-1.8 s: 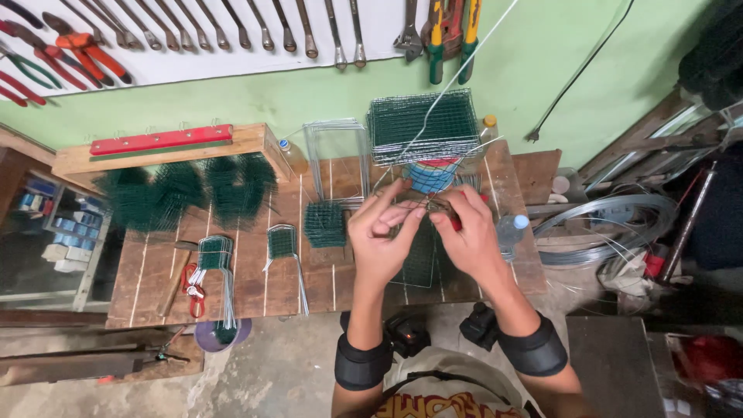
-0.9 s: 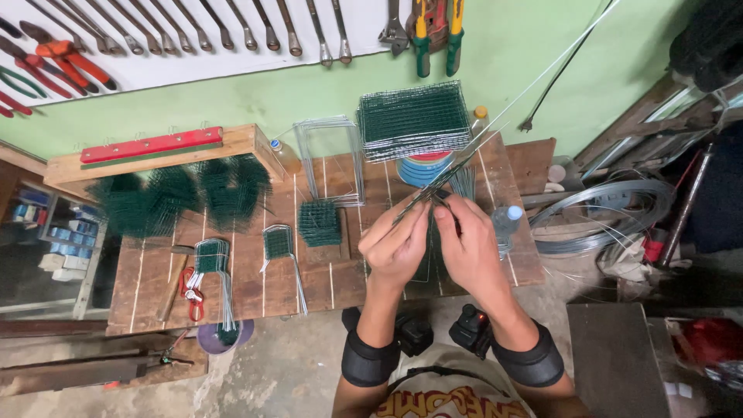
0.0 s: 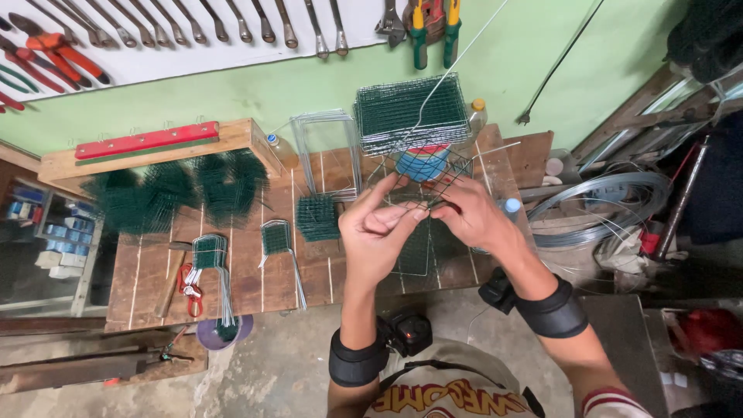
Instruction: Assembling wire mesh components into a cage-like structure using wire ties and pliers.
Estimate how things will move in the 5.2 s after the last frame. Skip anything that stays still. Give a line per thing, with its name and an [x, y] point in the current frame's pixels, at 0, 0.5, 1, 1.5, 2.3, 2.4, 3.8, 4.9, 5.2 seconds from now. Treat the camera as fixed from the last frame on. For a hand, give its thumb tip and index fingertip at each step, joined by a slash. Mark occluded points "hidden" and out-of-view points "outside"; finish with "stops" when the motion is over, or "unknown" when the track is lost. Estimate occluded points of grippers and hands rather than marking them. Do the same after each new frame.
red-handled needle-nose pliers: [447, 206] [442, 202] [446, 200] [449, 205] [454, 208] [452, 209] [452, 187] [466, 180] [456, 180]
long bent silver wire frame: [409, 204] [409, 209] [410, 213] [414, 214] [419, 215] [419, 215] [409, 222] [408, 194] [403, 198]
green wire mesh panel: [427, 179] [429, 180] [433, 186] [439, 185] [447, 185] [447, 185] [418, 189] [415, 166] [404, 169]
left hand: [418, 213]/[398, 176] [416, 218]/[393, 171] [418, 219]/[393, 162] [424, 222]/[399, 164] [428, 224]/[409, 167] [427, 224]/[409, 165] [392, 193]/[382, 158] [398, 184]/[381, 187] [387, 187]/[371, 189]
right hand: [430, 210]/[425, 185] [433, 211]/[425, 193] [441, 212]/[430, 192] [448, 213]/[440, 204] [444, 226]/[434, 193] [444, 227]/[434, 193] [447, 188]/[450, 193] [445, 177]/[443, 171] [437, 173]/[433, 167]

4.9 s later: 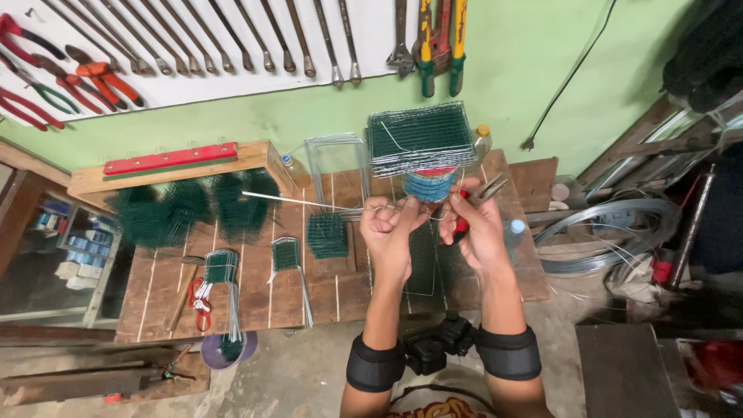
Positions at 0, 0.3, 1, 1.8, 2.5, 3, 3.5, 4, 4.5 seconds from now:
red-handled needle-nose pliers: [476, 200] [466, 200] [456, 195] [444, 201] [441, 211] [435, 229] [429, 223] [429, 225] [428, 229]
long bent silver wire frame: [420, 212] [415, 216] [404, 210] [398, 213] [396, 217] stops
green wire mesh panel: [427, 186] [417, 188] [402, 185] [393, 189] [391, 194] [386, 192] stops
left hand: [411, 202]/[394, 205] [400, 204]/[385, 206] [390, 203]/[374, 200] [384, 205]/[373, 190] [382, 210]/[374, 192] [374, 205]/[368, 188] stops
right hand: [456, 196]/[454, 191] [448, 193]/[444, 187] [437, 188]/[432, 173] [421, 201]/[425, 176] [412, 213]/[422, 200] [413, 222]/[413, 205] [422, 228]/[409, 206] [417, 223]/[409, 209] [412, 224]/[408, 211]

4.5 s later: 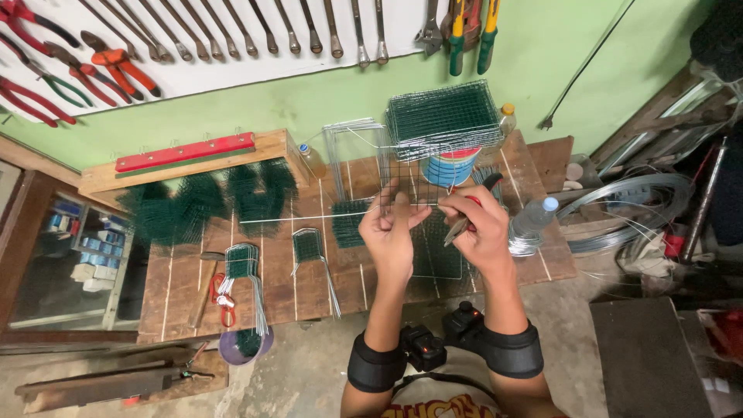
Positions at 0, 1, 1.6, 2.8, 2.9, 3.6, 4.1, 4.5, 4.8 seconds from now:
long bent silver wire frame: [427, 206] [427, 206] [431, 217] [421, 217] [421, 216] [423, 221] stops
left hand: [402, 196]/[397, 179] [412, 200]/[401, 178] [412, 204]/[408, 184] [381, 200]/[387, 194] stops
right hand: [449, 211]/[446, 198] [442, 205]/[456, 188] [446, 218]/[452, 199] [432, 216]/[440, 206] [430, 216]/[439, 204] [453, 209]/[464, 198] [451, 205]/[440, 213] [446, 204]/[435, 212] [445, 203]/[438, 212]

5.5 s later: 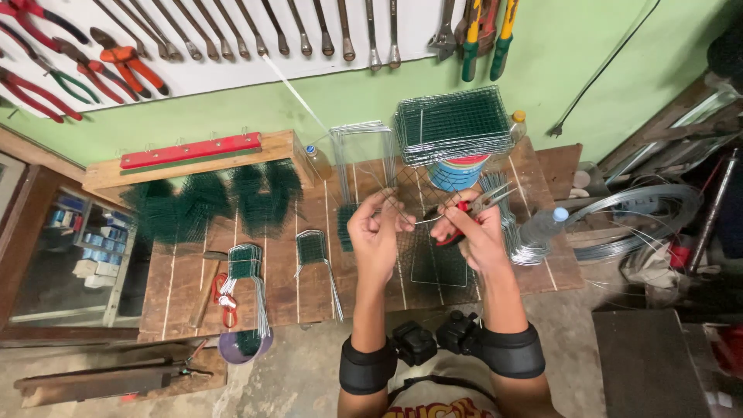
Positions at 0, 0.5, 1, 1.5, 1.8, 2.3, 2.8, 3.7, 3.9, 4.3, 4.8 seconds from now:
red-handled needle-nose pliers: [471, 211] [474, 214] [482, 211] [482, 211] [484, 207] stops
long bent silver wire frame: [426, 221] [425, 220] [432, 222] [431, 217] [433, 220] [432, 230] [432, 225] [438, 214] stops
green wire mesh panel: [418, 194] [425, 191] [439, 190] [429, 189] [431, 191] [429, 198] [427, 196] [429, 190] stops
left hand: [391, 203]/[394, 191] [399, 205]/[398, 184] [417, 215]/[413, 191] [409, 209]/[399, 183] [413, 212]/[404, 186] [409, 209]/[400, 189] [406, 206]/[396, 186] [423, 207]/[405, 183] [428, 209]/[408, 183] [427, 208]/[410, 183] [430, 209]/[415, 184]
right hand: [451, 211]/[452, 207] [446, 218]/[457, 211] [461, 212]/[471, 207] [467, 205]/[456, 191] [465, 196]/[463, 197] [465, 199]/[464, 202] [462, 198]/[461, 199] [458, 200]/[455, 203] [461, 200]/[457, 201] [459, 197]/[456, 192] [458, 198]/[458, 179]

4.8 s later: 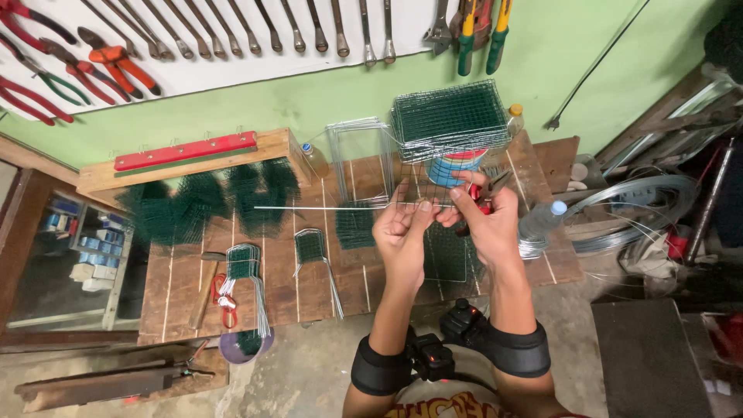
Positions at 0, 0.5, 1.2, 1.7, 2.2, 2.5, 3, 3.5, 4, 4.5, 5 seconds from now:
red-handled needle-nose pliers: [482, 199] [476, 200] [476, 211] [475, 214] [471, 220] [473, 216] [469, 214] [472, 212] [479, 213] [491, 203] [493, 216]
long bent silver wire frame: [434, 206] [433, 202] [434, 198] [429, 199] [431, 204] [430, 203] [421, 207] [420, 207] [420, 210] [424, 212] [426, 219]
green wire mesh panel: [427, 180] [426, 178] [426, 174] [423, 175] [423, 178] [422, 178] [417, 180] [414, 182] [413, 186] [419, 186] [423, 193]
left hand: [426, 205]/[410, 180] [423, 201]/[407, 178] [417, 201]/[401, 179] [419, 201]/[405, 177] [425, 203]/[405, 180] [426, 205]/[404, 179] [429, 208]/[405, 182] [430, 208]/[406, 178] [433, 211]/[409, 180] [436, 213]/[415, 182] [446, 220]/[426, 184]
right hand: [454, 192]/[453, 174] [453, 197]/[450, 173] [466, 211]/[454, 189] [457, 207]/[455, 195] [457, 212]/[454, 199] [457, 213]/[454, 200] [446, 216]/[449, 202] [449, 214]/[446, 202] [449, 213]/[446, 200] [452, 214]/[456, 199] [465, 210]/[463, 222]

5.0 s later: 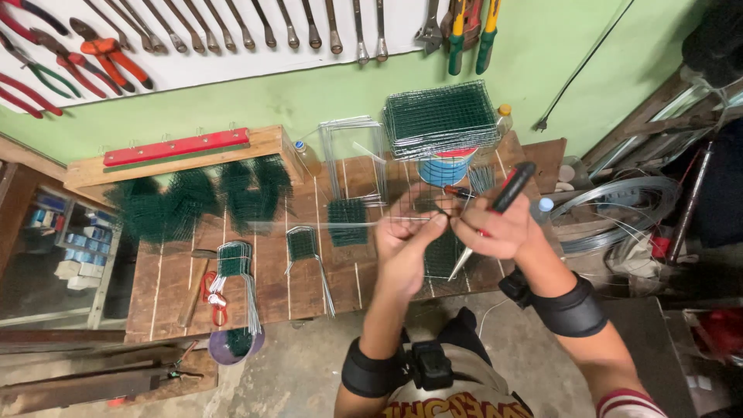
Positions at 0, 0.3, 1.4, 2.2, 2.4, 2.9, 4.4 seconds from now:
red-handled needle-nose pliers: [486, 216] [478, 222] [462, 210] [456, 206] stops
long bent silver wire frame: [420, 218] [414, 209] [413, 211] [422, 203] [422, 204] [425, 208] [422, 211]
green wire mesh panel: [418, 193] [406, 185] [408, 187] [431, 176] [433, 176] stops
left hand: [440, 219]/[420, 184] [420, 211]/[404, 186] [425, 208]/[414, 191] [402, 203]/[392, 190] [402, 203]/[393, 192] [407, 206]/[398, 195] [414, 212]/[404, 200]
right hand: [459, 210]/[457, 221] [447, 214]/[451, 206] [437, 206]/[445, 213] [438, 206]/[436, 206] [434, 207]/[435, 210] [432, 218]/[432, 215] [436, 212]/[428, 219]

